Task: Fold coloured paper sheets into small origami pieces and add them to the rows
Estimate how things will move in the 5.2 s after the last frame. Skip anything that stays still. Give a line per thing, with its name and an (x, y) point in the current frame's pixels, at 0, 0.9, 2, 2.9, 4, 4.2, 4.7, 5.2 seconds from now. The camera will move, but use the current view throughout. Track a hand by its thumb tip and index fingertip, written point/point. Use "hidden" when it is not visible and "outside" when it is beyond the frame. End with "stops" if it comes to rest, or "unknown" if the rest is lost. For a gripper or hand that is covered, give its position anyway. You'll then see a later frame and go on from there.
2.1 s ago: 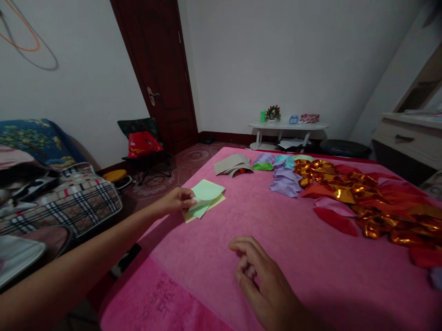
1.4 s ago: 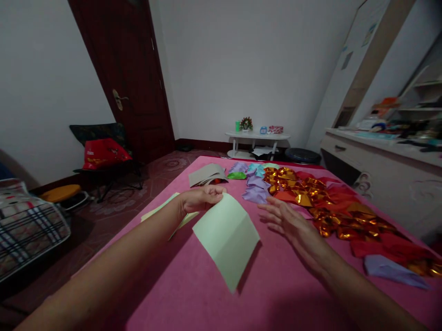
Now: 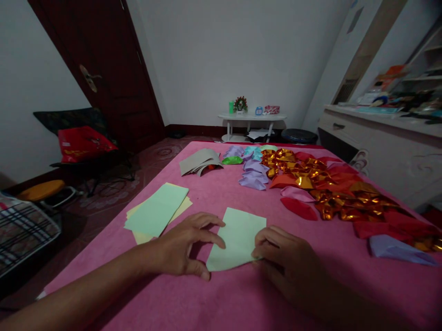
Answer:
light green paper sheet: (238, 239) (237, 206) (229, 198) (231, 201) (230, 200) (234, 204) (237, 209) (237, 209)
left hand: (207, 280)/(226, 250) (229, 208)/(230, 209) (220, 198)/(220, 203) (222, 198)/(222, 204) (221, 199)/(222, 206) (224, 204)/(224, 211) (228, 207)/(227, 213) (228, 211)/(230, 208)
right hand: (263, 260)/(260, 263) (249, 209)/(252, 215) (268, 203)/(269, 203) (273, 208)/(273, 206) (271, 204)/(266, 199) (263, 215)/(258, 195) (261, 207)/(267, 194) (260, 206)/(258, 210)

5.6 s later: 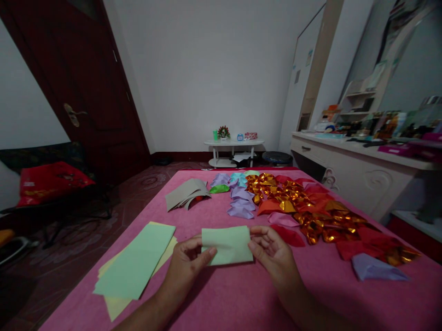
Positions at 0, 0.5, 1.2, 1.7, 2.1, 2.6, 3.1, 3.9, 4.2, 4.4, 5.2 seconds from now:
light green paper sheet: (227, 246) (230, 249) (232, 249) (234, 250) (234, 251) (233, 252) (234, 251) (232, 257) (231, 259) (231, 262) (238, 262)
left hand: (218, 250)/(220, 245) (220, 256)/(222, 252) (212, 245)/(213, 255) (214, 245)/(213, 257) (214, 246)/(211, 258) (212, 244)/(210, 256) (213, 245)/(210, 256) (214, 245)/(207, 251) (213, 245)/(203, 236) (212, 250)/(212, 239) (233, 256)/(229, 256)
right hand: (250, 241)/(252, 236) (248, 243)/(249, 250) (252, 240)/(252, 251) (253, 238)/(256, 247) (254, 238)/(258, 247) (253, 238)/(260, 250) (252, 237)/(259, 249) (250, 241)/(262, 253) (248, 243)/(262, 254) (249, 248)/(255, 253) (251, 249)/(249, 247)

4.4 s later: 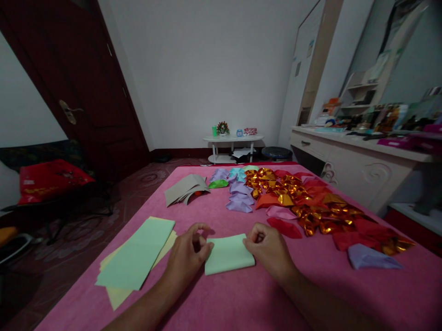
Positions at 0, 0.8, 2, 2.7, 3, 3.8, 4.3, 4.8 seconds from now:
light green paper sheet: (229, 254) (236, 254) (237, 253) (234, 253) (225, 246) (225, 243) (229, 237) (218, 220)
left hand: (210, 243)/(210, 232) (231, 248)/(228, 249) (230, 274)/(229, 243) (229, 270)/(231, 261) (227, 268)/(224, 272) (206, 241)/(213, 243) (217, 241)/(212, 240) (227, 241)/(227, 238)
right hand: (247, 240)/(253, 245) (249, 241)/(247, 240) (202, 296)/(215, 236) (249, 269)/(240, 246) (233, 263)/(226, 270) (248, 258)/(240, 264) (237, 260)/(237, 245) (238, 249)/(237, 256)

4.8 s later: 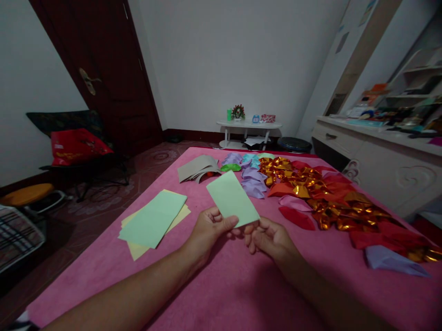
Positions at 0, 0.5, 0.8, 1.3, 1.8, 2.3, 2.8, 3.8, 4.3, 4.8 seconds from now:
light green paper sheet: (232, 200) (245, 215) (245, 213) (260, 213) (240, 203) (245, 211) (243, 238) (241, 238) (250, 224) (250, 214)
left hand: (240, 220)/(240, 218) (234, 212)/(231, 217) (225, 205)/(222, 210) (245, 227)/(235, 228) (230, 214)/(218, 217) (235, 220)/(221, 221) (236, 219)/(228, 232) (226, 211)/(219, 229) (235, 228)/(240, 206) (234, 239)/(246, 239)
right hand: (252, 229)/(247, 235) (253, 228)/(260, 254) (254, 225)/(259, 244) (255, 223)/(254, 239) (272, 212)/(268, 209) (268, 216)/(271, 204) (259, 223)/(261, 233) (263, 222)/(263, 244) (259, 227)/(262, 235) (268, 215)/(269, 218)

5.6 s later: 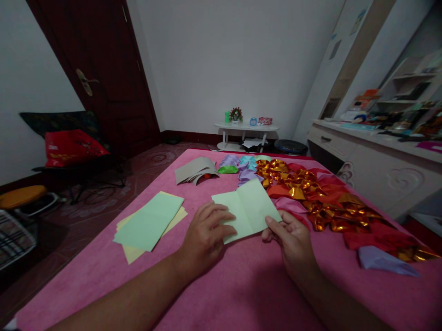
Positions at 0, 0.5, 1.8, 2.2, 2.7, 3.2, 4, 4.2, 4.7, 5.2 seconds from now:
light green paper sheet: (245, 211) (254, 195) (240, 227) (242, 230) (236, 227) (243, 215) (254, 219) (249, 215) (245, 212) (241, 211)
left hand: (223, 232)/(238, 231) (217, 211)/(215, 193) (227, 220)/(228, 220) (232, 229)/(231, 228) (228, 223)/(227, 217) (230, 226)/(232, 220) (252, 235)/(247, 241) (247, 233)/(240, 236) (234, 224)/(228, 227) (225, 212)/(216, 191)
right hand: (266, 217)/(267, 219) (266, 218)/(266, 214) (266, 220)/(265, 210) (250, 234)/(260, 203) (246, 240)/(244, 238) (253, 227)/(253, 223) (244, 232)/(247, 249) (255, 226)/(257, 245) (268, 221)/(266, 238) (259, 223)/(256, 239)

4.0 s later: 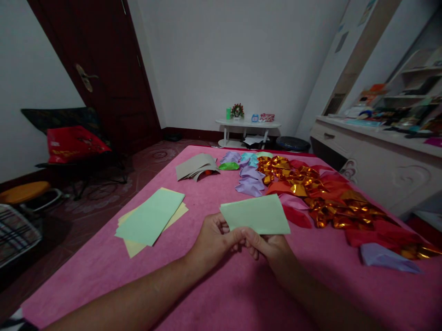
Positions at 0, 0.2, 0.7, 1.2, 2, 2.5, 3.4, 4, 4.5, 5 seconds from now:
light green paper sheet: (256, 215) (250, 211) (246, 208) (242, 207) (240, 214) (241, 218) (239, 212) (235, 216) (235, 234) (234, 256)
left hand: (253, 230)/(248, 237) (247, 228)/(241, 232) (235, 220)/(229, 223) (226, 208)/(217, 187) (230, 220)/(226, 199) (232, 222)/(228, 201) (222, 227)/(239, 213) (223, 231)/(244, 215) unknown
right hand: (245, 228)/(248, 244) (256, 222)/(258, 241) (269, 217)/(267, 234) (261, 218)/(257, 235) (258, 218)/(262, 201) (261, 217)/(262, 213) (258, 225)/(257, 226) (254, 231)/(238, 225) unknown

